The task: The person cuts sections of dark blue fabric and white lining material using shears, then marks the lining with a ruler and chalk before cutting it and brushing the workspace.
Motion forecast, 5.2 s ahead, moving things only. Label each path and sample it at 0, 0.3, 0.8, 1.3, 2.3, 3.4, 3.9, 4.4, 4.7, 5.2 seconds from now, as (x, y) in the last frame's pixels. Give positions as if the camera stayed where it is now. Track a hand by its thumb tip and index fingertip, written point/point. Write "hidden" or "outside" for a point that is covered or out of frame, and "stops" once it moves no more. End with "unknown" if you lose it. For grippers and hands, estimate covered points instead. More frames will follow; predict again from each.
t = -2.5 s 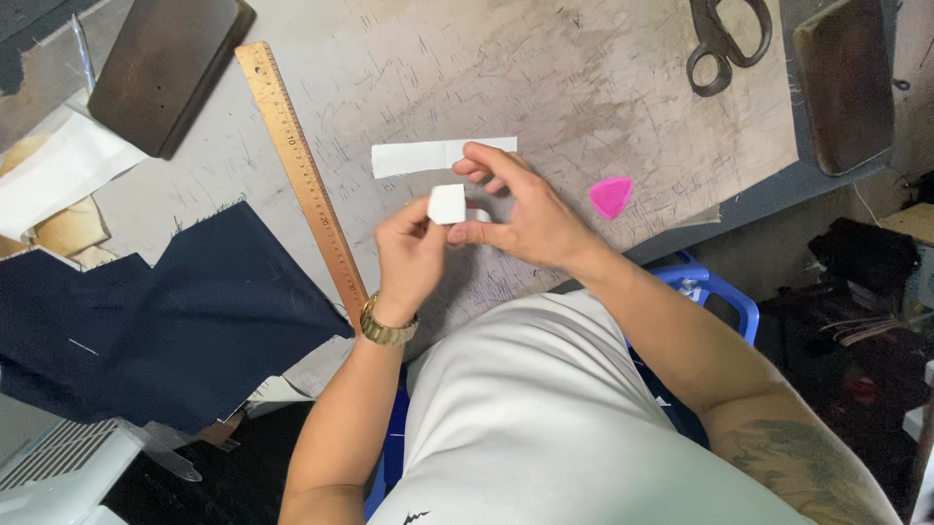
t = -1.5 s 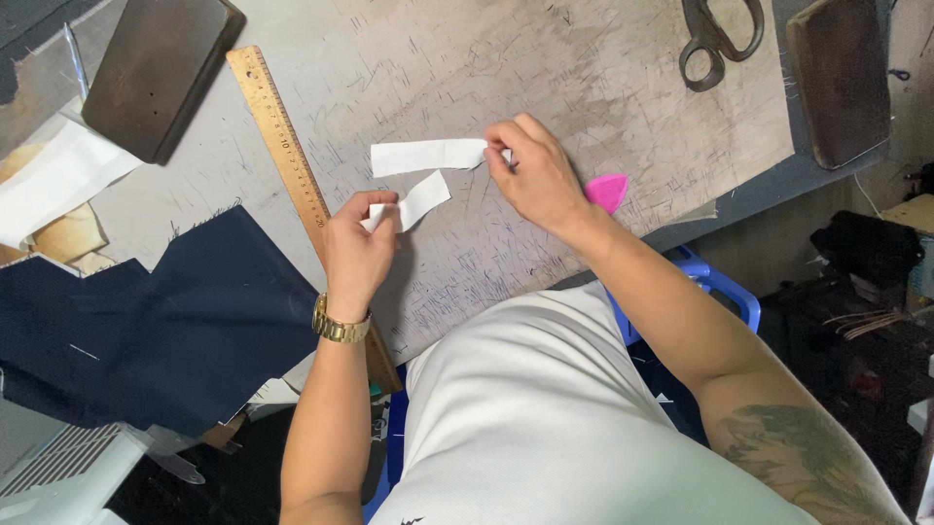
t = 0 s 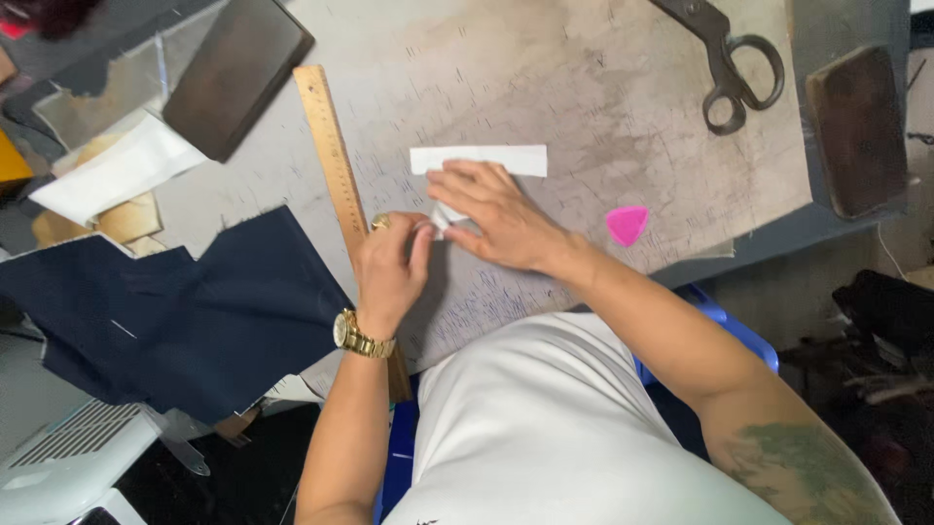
white lining strip: (445, 217) (453, 225) (505, 208) (491, 152) (486, 162) (474, 228) (480, 226) (477, 211) stops
left hand: (434, 228)/(428, 228) (411, 218)/(413, 205) (477, 205)/(498, 164) (456, 154)/(448, 151) (448, 159)/(433, 156) (431, 256)/(424, 267) (477, 281)/(460, 303) (466, 269)/(467, 247) stops
right hand: (443, 229)/(417, 186) (470, 231)/(461, 206) (502, 206)/(482, 194) (516, 174)/(493, 157) (512, 168)/(518, 127) (517, 208)/(518, 187) (498, 185)/(495, 165) (478, 200)/(475, 182) (490, 190)/(484, 178) (491, 186)/(482, 173)

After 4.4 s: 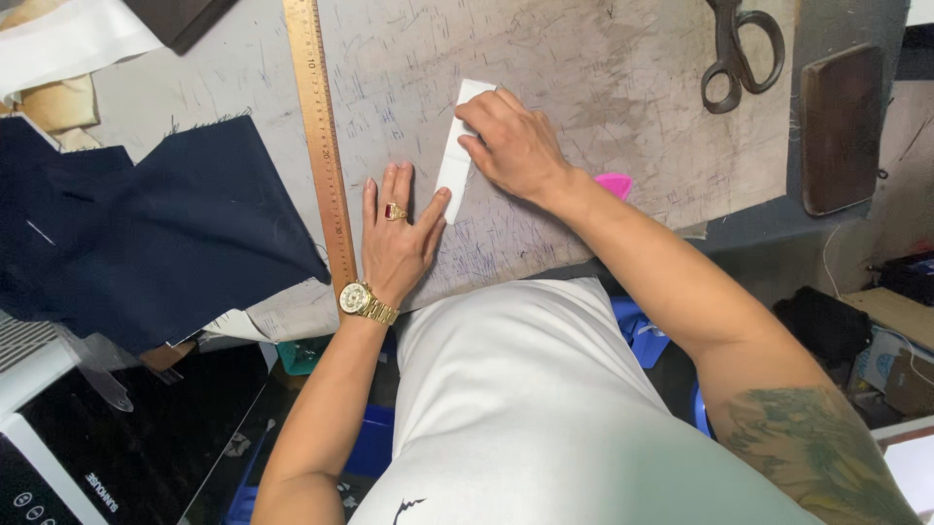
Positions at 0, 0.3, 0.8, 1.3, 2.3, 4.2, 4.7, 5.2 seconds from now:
wooden ruler: (318, 128) (318, 128) (318, 128) (322, 126) (450, 189) (338, 110) (320, 104) (320, 104)
pink tailor's chalk: (614, 187) (614, 187) (614, 187) (612, 190) (540, 198) (532, 221) stops
large metal shears: (730, 29) (730, 29) (730, 29) (730, 29) hidden hidden (628, 187) (443, 339)
left hand: (440, 214)/(445, 188) (442, 217)/(446, 189) (445, 220)/(448, 191) (355, 213)/(321, 197) (443, 202)/(442, 186) (326, 153)/(322, 122) (433, 171)/(450, 124) (447, 197)/(465, 137)
right hand: (463, 139)/(463, 117) (477, 129)/(473, 113) (479, 123)/(472, 107) (618, 200)/(635, 178) (532, 205)/(539, 189) unknown

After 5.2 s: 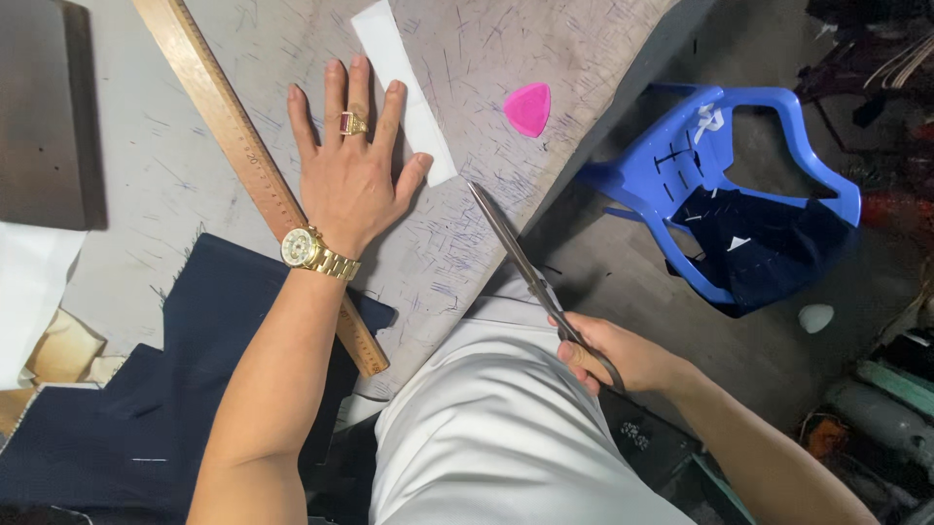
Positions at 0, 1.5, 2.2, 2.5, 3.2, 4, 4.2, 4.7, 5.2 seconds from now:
white lining strip: (407, 95) (414, 111) (412, 110) (410, 112) (405, 112) (398, 98) (398, 98) (398, 98) (398, 143)
large metal shears: (540, 284) (477, 250) (468, 228) (452, 198) (438, 170) (522, 100) (527, 31) outside outside
left hand: (433, 153)/(401, 79) (404, 117)/(380, 41) (408, 118)/(379, 50) (407, 118)/(379, 48) (404, 118)/(374, 46) (403, 119)/(364, 69) (404, 123)/(364, 87) (381, 106)/(352, 92) (377, 157)/(378, 154)
right hand: (554, 348)/(545, 342) (482, 324)/(484, 305) (472, 302)/(472, 281) (447, 274)/(462, 257) (430, 250)/(451, 233) (571, 161)/(551, 147) (598, 91)/(586, 72) (606, 39)/(593, 27) outside

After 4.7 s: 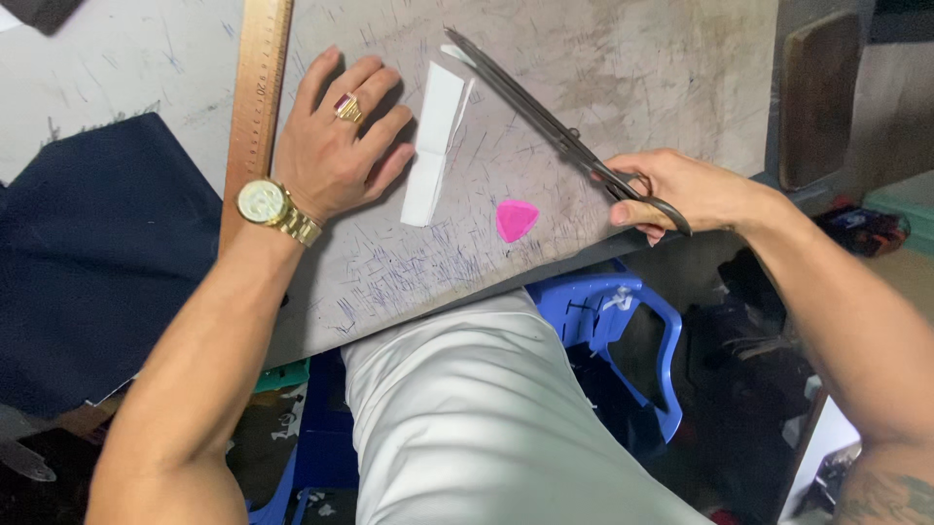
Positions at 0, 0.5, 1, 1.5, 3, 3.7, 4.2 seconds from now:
white lining strip: (433, 143) (408, 175) (255, 295) (269, 284) outside stops
wooden ruler: (252, 117) (252, 117) (252, 117) (252, 117) (252, 117) (226, 174) outside
pink tailor's chalk: (515, 220) (515, 220) (515, 220) (524, 224) outside stops
large metal shears: (572, 143) outside (668, 37) (668, 37) outside outside outside
long dark blue fabric piece: (88, 262) (88, 262) (88, 262) (88, 262) (88, 262) (88, 262) (301, 235)
dark rectangular weight block: (37, 12) (37, 12) (37, 12) (37, 12) outside outside outside
left hand: (416, 138)/(402, 111) (383, 172)/(385, 170) (224, 299)/(221, 294) (236, 280)/(236, 275) outside (208, 271)/(194, 280) outside
right hand: (606, 220)/(601, 201) (628, 82)/(626, 24) (415, 379)/(395, 367) (514, 245)/(525, 220) outside (254, 318)/(260, 297) (475, 152)/(491, 114)

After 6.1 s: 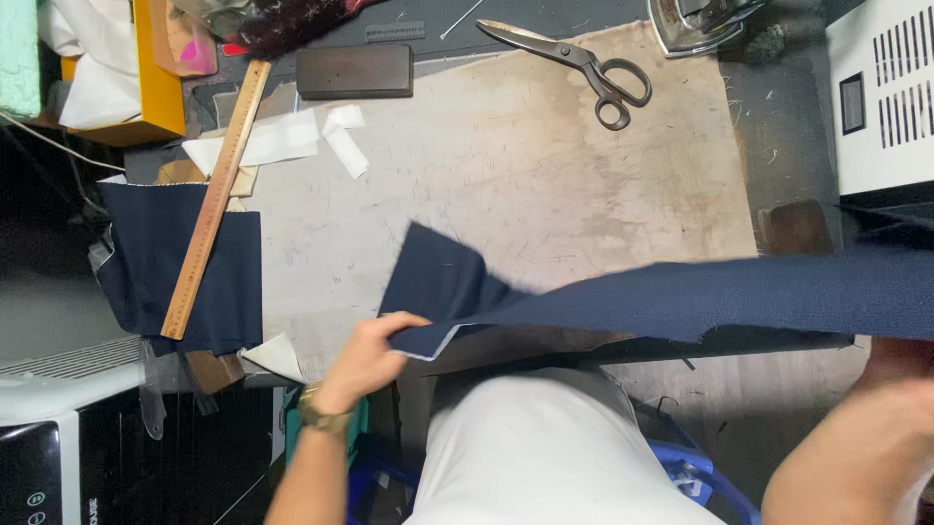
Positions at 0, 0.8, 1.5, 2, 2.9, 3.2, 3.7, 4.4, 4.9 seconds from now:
long dark blue fabric piece: (628, 299) (426, 321) (402, 315) (407, 316) (410, 390) (474, 445) outside (760, 410) (667, 364)
red hand brush: (299, 17) (299, 17) outside (358, 48) (673, 446) (651, 241) (593, 378) (641, 258) (515, 213)
left hand: (397, 350)/(428, 320) (263, 298)/(269, 291) (291, 39)/(298, 31) (373, 49)/(375, 39) (611, 391)/(603, 388) (586, 296)/(578, 293) (506, 389)/(506, 381) (588, 305)/(578, 299) (484, 266)/(481, 263)

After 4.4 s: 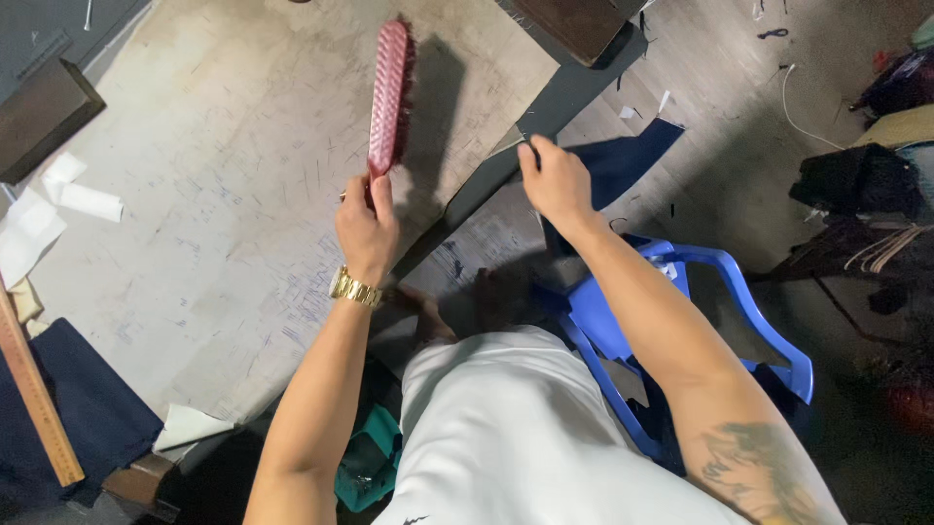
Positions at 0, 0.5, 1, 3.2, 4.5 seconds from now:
long dark blue fabric piece: (613, 168) (529, 190) (528, 182) (442, 128) (162, 148)
red hand brush: (388, 105) (254, 149) (264, 168) outside hidden
left hand: (385, 183)/(380, 186) (278, 220)/(280, 220) (297, 238)/(304, 246) (230, 325)/(236, 323) (3, 413)/outside
right hand: (523, 157)/(532, 152) (526, 136)/(536, 148) (528, 143)/(540, 149) unknown

